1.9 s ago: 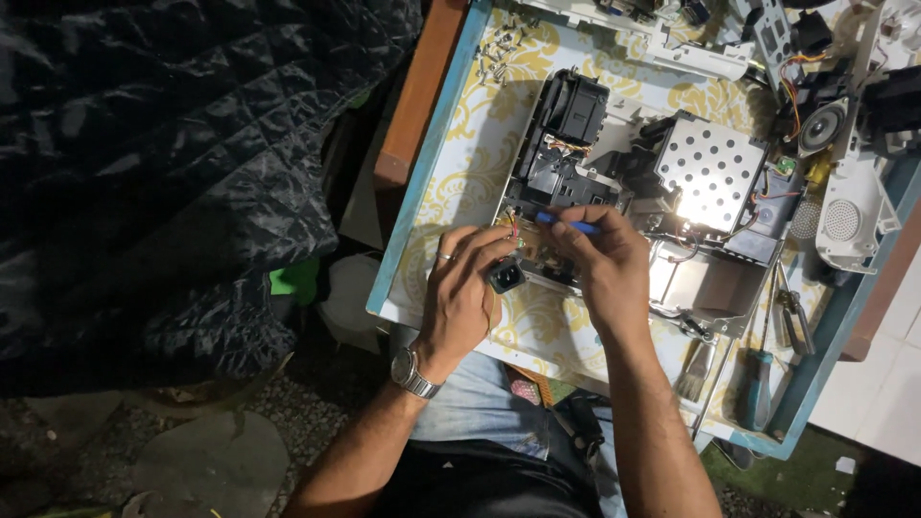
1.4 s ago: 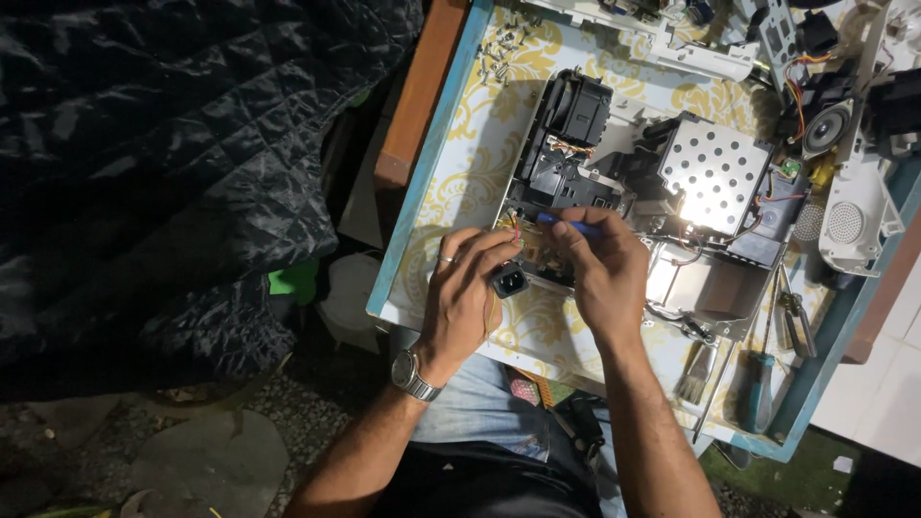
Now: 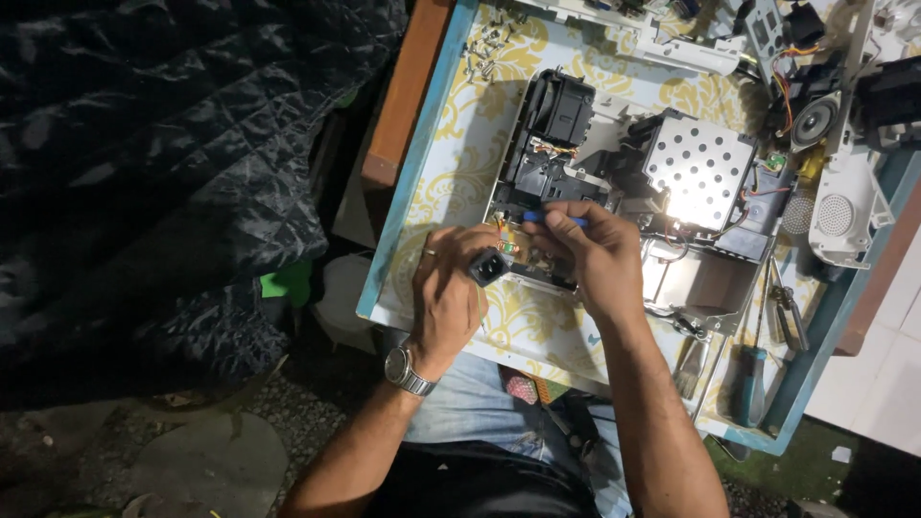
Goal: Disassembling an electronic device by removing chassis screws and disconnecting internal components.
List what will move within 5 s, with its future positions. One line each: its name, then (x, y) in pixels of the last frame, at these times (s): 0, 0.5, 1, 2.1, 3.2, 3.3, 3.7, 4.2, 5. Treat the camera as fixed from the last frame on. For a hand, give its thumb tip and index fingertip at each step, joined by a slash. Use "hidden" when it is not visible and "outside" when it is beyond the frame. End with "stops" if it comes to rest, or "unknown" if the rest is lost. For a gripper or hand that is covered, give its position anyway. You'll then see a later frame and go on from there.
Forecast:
black power socket with wires: (489, 266) (495, 260) (503, 226) (529, 243) (474, 236) (476, 245) (497, 290) (522, 281) (488, 281)
left hand: (492, 250)/(503, 244) (481, 250)/(505, 222) (487, 216)/(510, 202) (512, 213)/(531, 198) (509, 224)/(505, 217) (504, 226)/(505, 219) (513, 238)/(511, 221) (504, 239)/(510, 222) (490, 224)/(502, 218)

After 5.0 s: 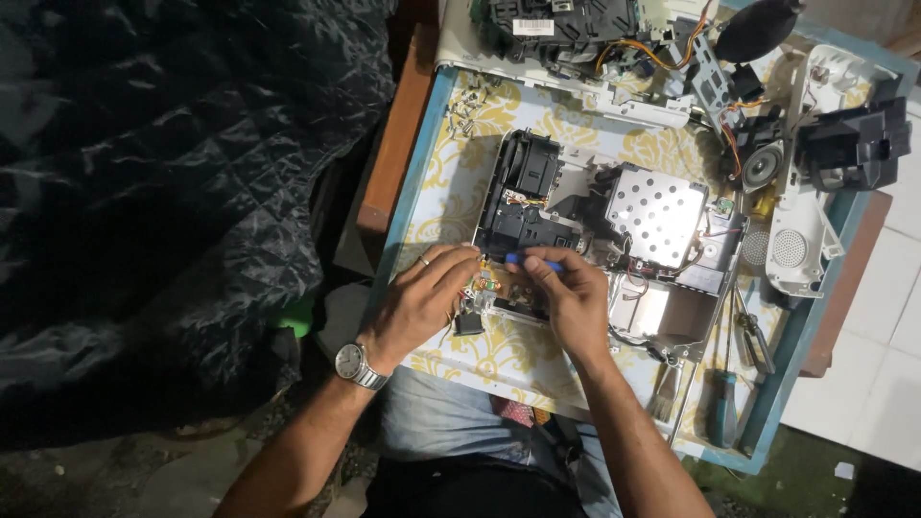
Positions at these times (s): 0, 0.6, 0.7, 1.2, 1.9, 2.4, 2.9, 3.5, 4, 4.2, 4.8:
right hand: (529, 257)/(526, 251) (519, 279)/(519, 267) (517, 280)/(517, 269) (518, 273)/(517, 265) (512, 268)/(509, 261) (517, 264)/(511, 256) (520, 259)/(516, 253) (513, 279)/(514, 267) (502, 255)/(500, 248) (502, 258)/(503, 250) (504, 272)/(497, 271)

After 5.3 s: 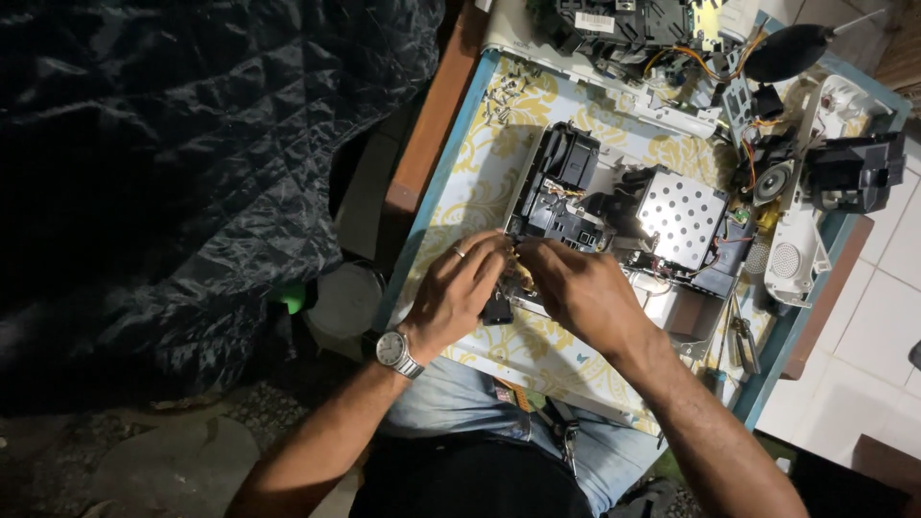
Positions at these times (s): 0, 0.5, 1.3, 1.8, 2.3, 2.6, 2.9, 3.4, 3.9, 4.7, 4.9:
small blue screwdriver: hidden hidden (539, 261) (552, 267) (554, 314) (575, 339) (571, 341) (546, 293) (533, 263) hidden hidden
black power socket with wires: (497, 309) (493, 303) (500, 319) (477, 316) (504, 317) stops
left hand: (498, 261)/(505, 252) (500, 253)/(506, 248) (503, 276)/(503, 267) (490, 274)/(496, 263) (463, 311)/(505, 264) (484, 275)/(493, 248) (502, 244)/(495, 234) (495, 222)/(498, 217) (491, 234)/(502, 216) (505, 264)/(502, 255) (506, 267)/(503, 256)
right hand: (535, 263)/(522, 260) (536, 255)/(527, 248) (534, 268)/(540, 261) (520, 279)/(545, 282) (535, 320)/(548, 315) (565, 342)/(567, 337) (561, 342)/(563, 333) (522, 282)/(525, 276) (510, 263)/(505, 245) (511, 257)/(529, 251) (511, 255)/(525, 245)

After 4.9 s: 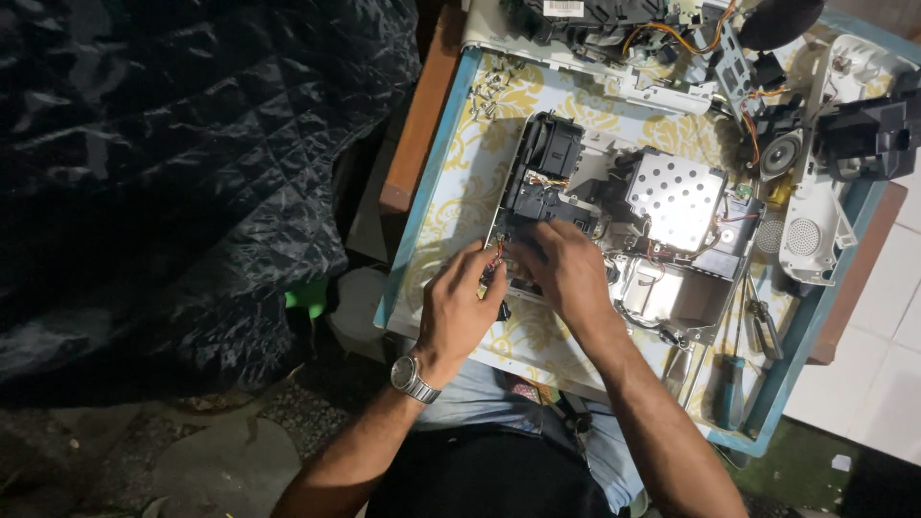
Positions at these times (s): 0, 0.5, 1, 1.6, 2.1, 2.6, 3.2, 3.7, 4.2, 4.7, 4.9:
left hand: (503, 263)/(499, 252) (502, 263)/(497, 250) (502, 264)/(496, 253) (501, 263)/(496, 253) (498, 264)/(494, 252) (496, 265)/(493, 254) (494, 264)/(494, 256) (489, 256)/(495, 254) (484, 248)/(492, 249) (483, 259)/(483, 263) (487, 271)/(483, 274)
right hand: (512, 251)/(526, 240) (507, 248)/(526, 239) (509, 247)/(519, 240) (508, 246)/(515, 244) (509, 244)/(520, 245) (512, 246)/(516, 241) (513, 246)/(515, 240) (507, 247)/(510, 245) (503, 246)/(508, 241) (521, 255)/(525, 243) (539, 262)/(547, 255)

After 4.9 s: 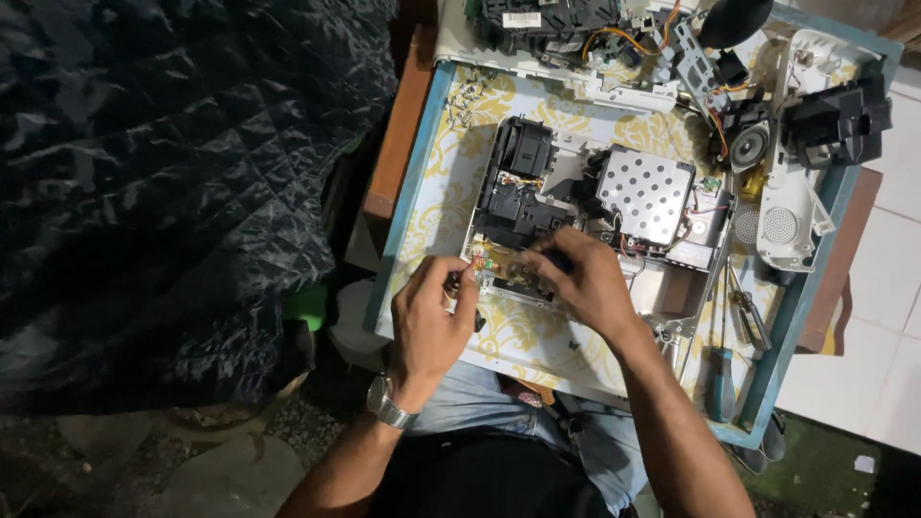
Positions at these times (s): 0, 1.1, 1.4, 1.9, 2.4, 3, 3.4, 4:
small blue screwdriver: hidden (606, 315) (612, 267) (684, 273) (707, 248) (730, 222) (722, 203) (715, 203)
black power socket with wires: (476, 319) (483, 198) (568, 234) (655, 237) (676, 235) (634, 177) (689, 174) (694, 178)
left hand: (471, 272)/(467, 275) (457, 171)/(450, 167) (533, 228)/(523, 225) (576, 252)/(574, 244) (658, 247)/(685, 205) (625, 185)/(638, 158) (685, 186)/(702, 160) (678, 185)/(703, 160)
right hand: (526, 262)/(534, 255) (558, 307)/(588, 303) (540, 254)/(570, 223) (661, 260)/(661, 226) (664, 243)/(684, 209) (710, 205)/(703, 194) (704, 191)/(714, 175) (673, 196)/(706, 164)

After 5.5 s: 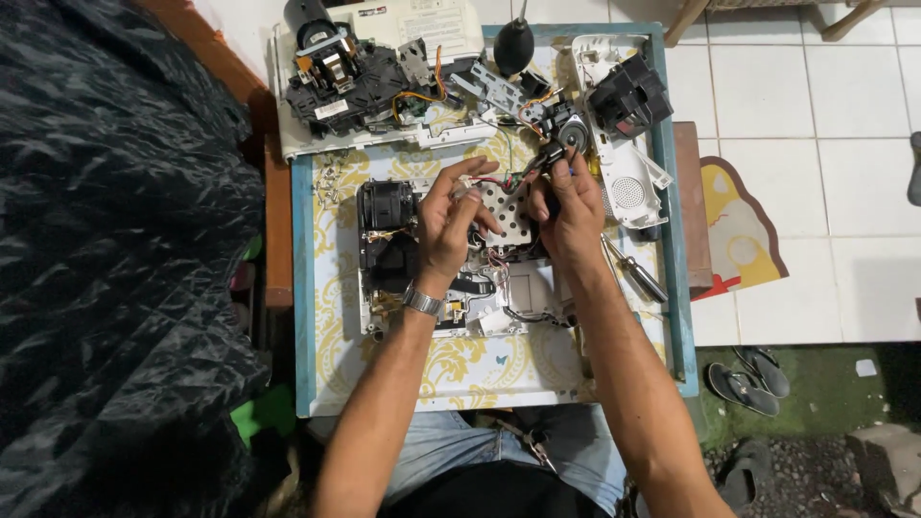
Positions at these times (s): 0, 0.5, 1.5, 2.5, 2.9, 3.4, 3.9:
small blue screwdriver: (573, 173) (566, 173) (556, 195) (526, 164) (514, 172) (512, 170) (540, 149)
black power socket with wires: (548, 155) (544, 156) (540, 174) (491, 136) (491, 136) (489, 135) (492, 142)
left hand: (473, 193)/(482, 160) (468, 185)/(480, 167) (520, 202)/(513, 184) (477, 170)/(473, 164) (479, 169)/(475, 161) (478, 171)/(472, 162) (481, 176)/(457, 166)
right hand: (563, 166)/(553, 148) (557, 163)/(546, 137) (547, 191)/(537, 134) (541, 180)/(539, 163) (525, 179)/(538, 150) (524, 181)/(537, 147) (552, 168)/(553, 150)

